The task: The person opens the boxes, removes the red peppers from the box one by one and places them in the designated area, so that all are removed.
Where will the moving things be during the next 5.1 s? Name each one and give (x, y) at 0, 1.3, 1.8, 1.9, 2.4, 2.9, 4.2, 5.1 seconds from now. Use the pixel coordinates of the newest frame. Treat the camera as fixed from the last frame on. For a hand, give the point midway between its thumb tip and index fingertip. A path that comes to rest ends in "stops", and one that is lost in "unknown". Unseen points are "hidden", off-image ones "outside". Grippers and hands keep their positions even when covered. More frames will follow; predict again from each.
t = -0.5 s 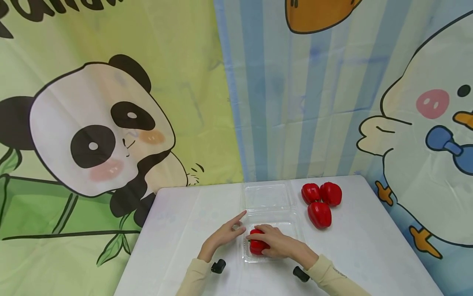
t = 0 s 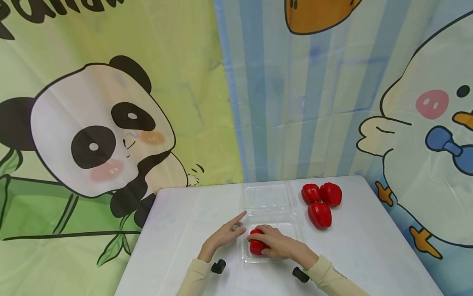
red bell pepper: (258, 242) (263, 236) (265, 234) (265, 233) (267, 231) (273, 227) (287, 224) (299, 222)
right hand: (252, 248) (258, 243) (260, 241) (260, 240) (264, 239) (269, 235) (283, 232) (296, 231)

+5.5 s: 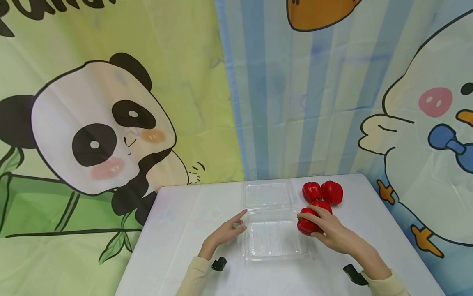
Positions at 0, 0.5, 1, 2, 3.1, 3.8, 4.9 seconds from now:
red bell pepper: (308, 221) (318, 220) (332, 215) (344, 211) (342, 212) stops
right hand: (304, 230) (314, 226) (325, 220) (339, 212) stops

